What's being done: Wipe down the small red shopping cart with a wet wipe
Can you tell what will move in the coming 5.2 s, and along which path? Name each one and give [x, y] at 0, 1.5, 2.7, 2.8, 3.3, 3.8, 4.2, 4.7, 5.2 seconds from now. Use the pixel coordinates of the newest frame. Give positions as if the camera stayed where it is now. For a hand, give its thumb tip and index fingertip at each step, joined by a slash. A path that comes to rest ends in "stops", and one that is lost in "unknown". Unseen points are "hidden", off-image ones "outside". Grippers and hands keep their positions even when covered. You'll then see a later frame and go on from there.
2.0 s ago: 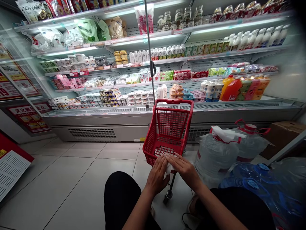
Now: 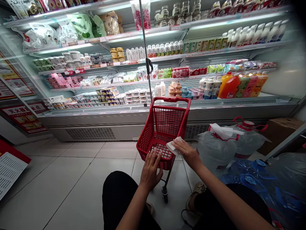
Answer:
white wet wipe: [174, 146] [162, 141] [173, 137] [167, 143] [172, 138] [165, 145] [159, 156] [170, 140] [162, 148]
left hand: [160, 167]/[162, 152] [156, 154]/[147, 143] [154, 161]/[152, 150] [156, 162]/[153, 150] [157, 163]/[155, 150] [157, 163]/[152, 150] [157, 164]/[152, 150] [154, 162]/[155, 151] [149, 162]/[154, 152]
right hand: [180, 149]/[172, 142] [166, 144]/[159, 139] [176, 140]/[169, 135] [171, 146]/[163, 141] [177, 142]/[169, 136] [170, 148]/[162, 143] [164, 161]/[155, 154] [175, 143]/[168, 136] [168, 149]/[160, 145]

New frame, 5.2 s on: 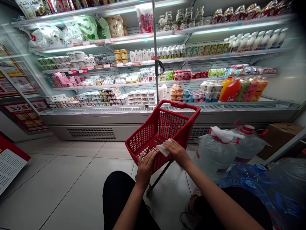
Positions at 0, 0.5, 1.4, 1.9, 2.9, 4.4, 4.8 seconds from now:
white wet wipe: [164, 149] [165, 145] [164, 146] [167, 144] [157, 156] [166, 158] [172, 158]
left hand: [151, 162]/[156, 152] [155, 159]/[151, 146] [159, 159]/[155, 146] [164, 160]/[160, 146] [147, 160]/[149, 148] [161, 165]/[160, 149] [164, 163]/[166, 151]
right hand: [170, 149]/[162, 145] [169, 148]/[161, 142] [170, 149]/[162, 143] [174, 148]/[165, 142] [163, 159]/[153, 153] [171, 164]/[162, 155] [179, 164]/[169, 155]

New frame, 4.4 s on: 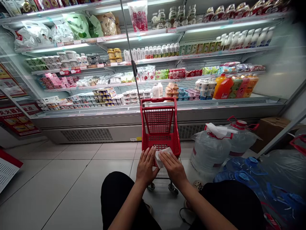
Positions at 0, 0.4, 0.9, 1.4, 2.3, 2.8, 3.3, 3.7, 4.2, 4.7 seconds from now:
white wet wipe: [163, 157] [169, 156] [167, 160] [156, 154] [160, 152] [165, 158] [163, 150] [157, 143] [164, 148] [155, 140]
left hand: [158, 164]/[156, 148] [161, 162]/[162, 149] [171, 166]/[168, 149] [150, 158]/[158, 152] [158, 156]/[162, 151] [164, 164]/[170, 158] [160, 156]/[165, 148] [153, 148]/[160, 141] [161, 154]/[167, 146] [153, 147]/[159, 139]
right hand: [168, 162]/[159, 154] [175, 162]/[165, 153] [173, 161]/[167, 148] [174, 159]/[170, 146] [168, 165]/[170, 148] [180, 167]/[172, 154] [169, 162]/[169, 150] [174, 158]/[172, 147] [170, 167]/[174, 152] [171, 168]/[174, 152]

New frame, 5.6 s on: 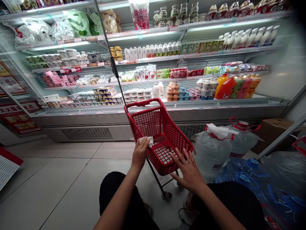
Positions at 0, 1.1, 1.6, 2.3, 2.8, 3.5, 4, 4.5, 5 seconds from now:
white wet wipe: [147, 141] [151, 160] [167, 163] [153, 154] [157, 152] [156, 146] [152, 139] [154, 140] [131, 136]
left hand: [144, 148]/[150, 139] [146, 169]/[153, 158] [167, 171]/[174, 161] [148, 157]/[157, 151] [155, 156]/[161, 149] [152, 151]/[158, 143] [149, 145]/[155, 138] [150, 146]/[156, 139] [125, 143]/[133, 134]
right hand: [171, 172]/[170, 154] [171, 162]/[172, 157] [175, 159]/[171, 148] [176, 167]/[178, 151] [165, 165]/[162, 163] [174, 166]/[170, 157] [165, 165]/[170, 149] [172, 160]/[178, 145] [172, 161]/[174, 146]

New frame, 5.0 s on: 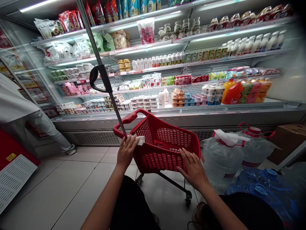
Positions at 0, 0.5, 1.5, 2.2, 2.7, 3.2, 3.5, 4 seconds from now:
small red shopping cart: [160, 143] [157, 142] [158, 142] [157, 143] [157, 143] [157, 142] [156, 141] [154, 141]
white wet wipe: [138, 140] [163, 150] [171, 153] [171, 156] [177, 157] [185, 155] [185, 152] [178, 155]
left hand: [133, 146]/[141, 138] [159, 155]/[163, 147] [177, 162]/[180, 151] [159, 158]/[163, 146] [158, 160]/[162, 145] [161, 160]/[166, 145] [158, 159]/[166, 145] [154, 159]/[162, 146]
right hand: [178, 165]/[180, 150] [176, 168]/[178, 152] [179, 162]/[179, 149] [176, 158]/[172, 152] [187, 162]/[178, 154] [187, 160]/[181, 152] [193, 156]/[185, 150] [186, 160]/[177, 152]

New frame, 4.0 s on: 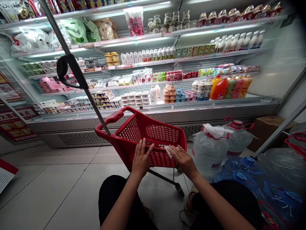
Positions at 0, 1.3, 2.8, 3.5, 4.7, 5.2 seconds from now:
small red shopping cart: [145, 139] [143, 138] [148, 140] [149, 146] [152, 143] [152, 143]
white wet wipe: [169, 151] [175, 147] [180, 155] [176, 170] [166, 147] [164, 150]
left hand: [146, 158]/[154, 144] [164, 163]/[149, 144] [159, 170]/[163, 160] [153, 182]/[158, 170] [136, 163]/[138, 151] [155, 172]/[149, 156]
right hand: [177, 156]/[169, 149] [179, 149]/[173, 147] [186, 157]/[176, 153] [183, 171]/[174, 168] [171, 151]/[162, 147] [169, 152]/[160, 150]

